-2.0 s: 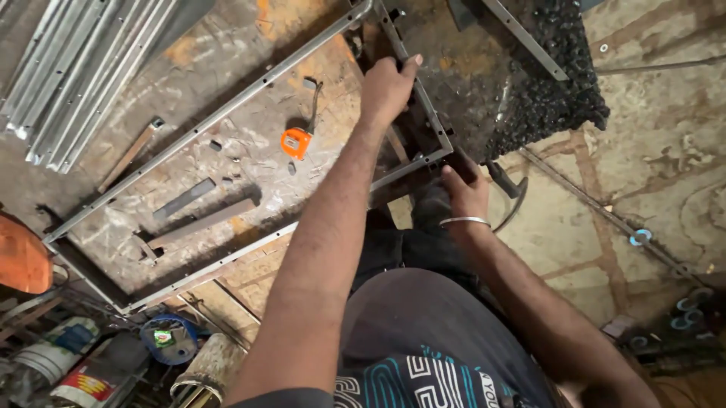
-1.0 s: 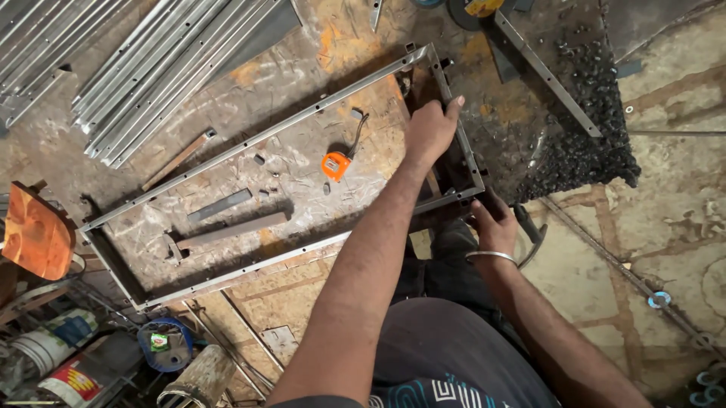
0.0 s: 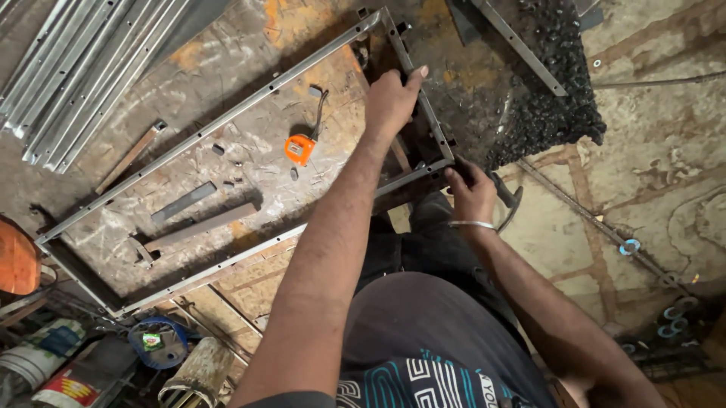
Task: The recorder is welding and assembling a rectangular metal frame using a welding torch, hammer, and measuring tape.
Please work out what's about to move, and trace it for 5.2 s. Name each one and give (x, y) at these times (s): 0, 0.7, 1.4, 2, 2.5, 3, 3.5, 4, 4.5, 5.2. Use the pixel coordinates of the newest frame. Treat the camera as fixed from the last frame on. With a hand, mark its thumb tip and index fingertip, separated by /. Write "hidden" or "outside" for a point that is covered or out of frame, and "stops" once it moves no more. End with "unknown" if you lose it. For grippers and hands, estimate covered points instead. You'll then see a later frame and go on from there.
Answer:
right hand: (449, 169)/(456, 158) (441, 154)/(456, 152) (446, 179)/(452, 165) (448, 176)/(452, 166) (455, 193)/(454, 156) (454, 186)/(456, 156) (438, 167)/(450, 145) (385, 22)/(404, 6) (382, 18)/(405, 14) (382, 22)/(397, 13)

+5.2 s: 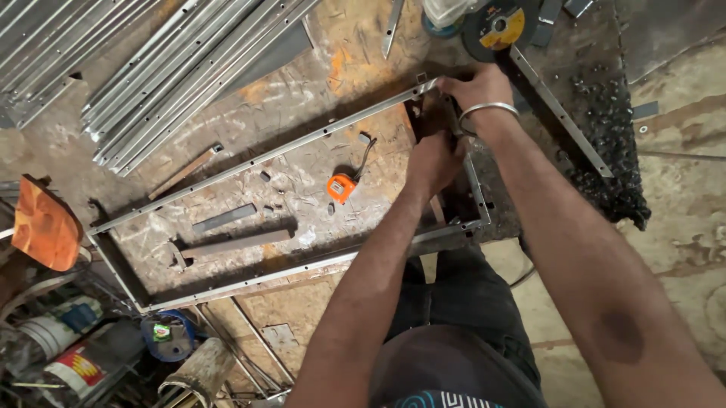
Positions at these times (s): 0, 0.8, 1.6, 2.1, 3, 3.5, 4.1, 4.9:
black welding torch: (525, 244) (534, 253) (595, 243) (490, 167) (480, 162) (478, 161) (475, 167) (499, 182)
left hand: (465, 139)/(451, 148) (470, 135)/(448, 152) (469, 137)/(455, 153) (466, 135)/(456, 149) (471, 134)/(460, 149) (473, 136)/(461, 146) (470, 137)/(459, 149) (475, 134)/(466, 146)
right hand: (439, 84)/(454, 76) (525, 267)/(547, 257) (583, 273)/(570, 271) (482, 175)/(477, 194) (470, 171)/(468, 192) (468, 171)/(463, 188) (466, 180)/(466, 199) (484, 203)/(481, 215)

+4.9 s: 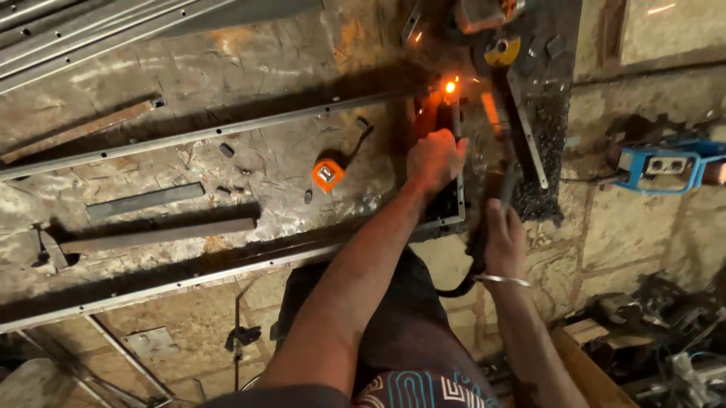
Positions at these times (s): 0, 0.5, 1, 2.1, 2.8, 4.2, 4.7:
black welding torch: (497, 185) hidden hidden (454, 299) (474, 229) stops
right hand: (495, 203)/(483, 213) (455, 220)/(446, 229) (483, 251)/(474, 257) (438, 307)/(441, 307) (447, 211)/(458, 229) stops

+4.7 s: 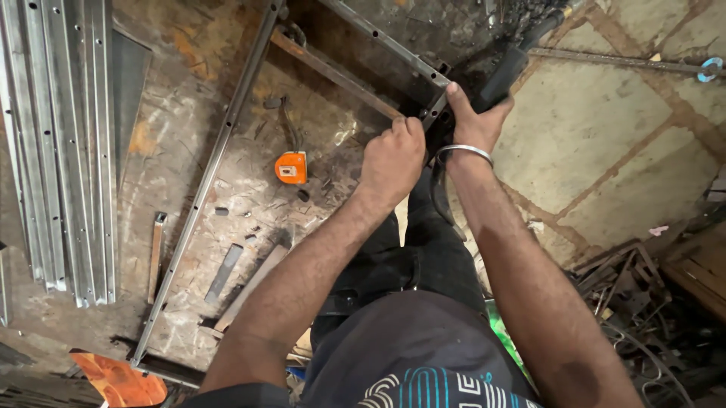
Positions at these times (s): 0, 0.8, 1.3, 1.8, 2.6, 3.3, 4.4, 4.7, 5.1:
black welding torch: (507, 70) (489, 192) (489, 192) (488, 193) (479, 196) (507, 180) (254, 374) (252, 387) (253, 398)
left hand: (410, 139)/(409, 135) (413, 140)/(410, 136) (414, 150)/(414, 127) (412, 141)/(410, 132) (402, 165)/(391, 163) (343, 232)/(325, 209) (238, 394)/(250, 377) stops
right hand: (453, 86)/(493, 81) (488, 217)/(478, 226) (489, 215)/(476, 220) (488, 216)/(477, 223) (478, 219)/(469, 224) (498, 216)/(497, 221) (269, 392)/(284, 380) (263, 403)/(275, 392) outside/(273, 396)

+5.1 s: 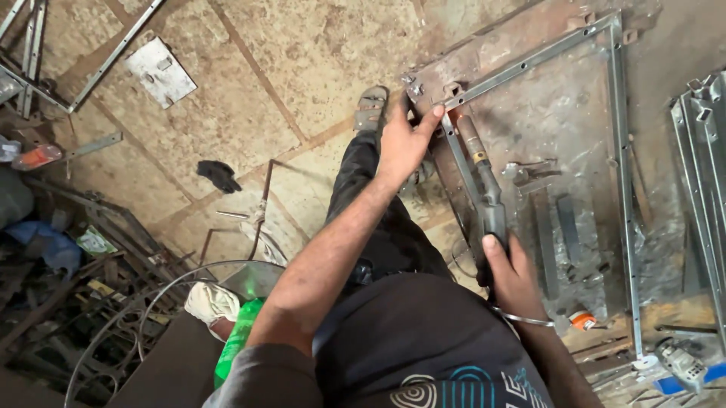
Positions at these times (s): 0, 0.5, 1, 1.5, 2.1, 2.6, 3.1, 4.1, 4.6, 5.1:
black welding torch: (492, 211) (491, 209) (494, 203) (507, 208) (497, 214) (496, 212) (493, 210) (480, 205) stops
left hand: (443, 110)/(409, 94) (442, 111)/(407, 101) (443, 107)/(408, 98) (420, 109)/(407, 96) (449, 107)/(432, 93) (450, 105)/(435, 96) (440, 91)/(417, 88) (498, 93)/(498, 55) (502, 75)/(505, 51) (494, 91)/(497, 54)
right hand: (489, 238)/(482, 240) (488, 235)/(483, 235) (490, 228)/(488, 223) (500, 232)/(493, 238) (495, 235)/(491, 233) (493, 238)/(487, 235) (489, 238)/(482, 237) (479, 231)/(473, 231) (478, 227)/(473, 234) (477, 228)/(469, 227)

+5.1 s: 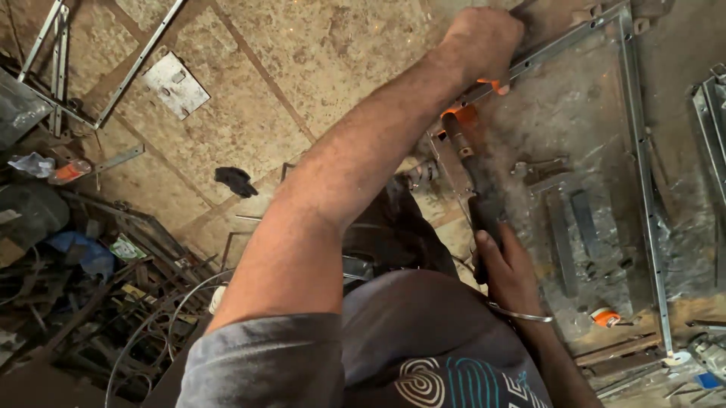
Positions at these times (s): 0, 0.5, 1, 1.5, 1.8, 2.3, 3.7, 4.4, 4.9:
black welding torch: (482, 207) (479, 207) (519, 222) (573, 241) (590, 205) (584, 179) (603, 164) (599, 134) (596, 134)
left hand: (497, 91)/(499, 52) (502, 89)/(501, 53) (517, 76)/(506, 41) (557, 30)/(534, 15) outside (612, 25)/outside (584, 43)/(634, 12) (552, 66)/outside (557, 65)/outside
right hand: (482, 234)/(475, 231) (477, 230)/(472, 229) (513, 249)/(508, 255) (565, 269)/(548, 280) (578, 233)/(558, 243) (575, 202)/(555, 211) (595, 179)/(568, 192) (595, 150)/(565, 168) (591, 151)/(564, 163)

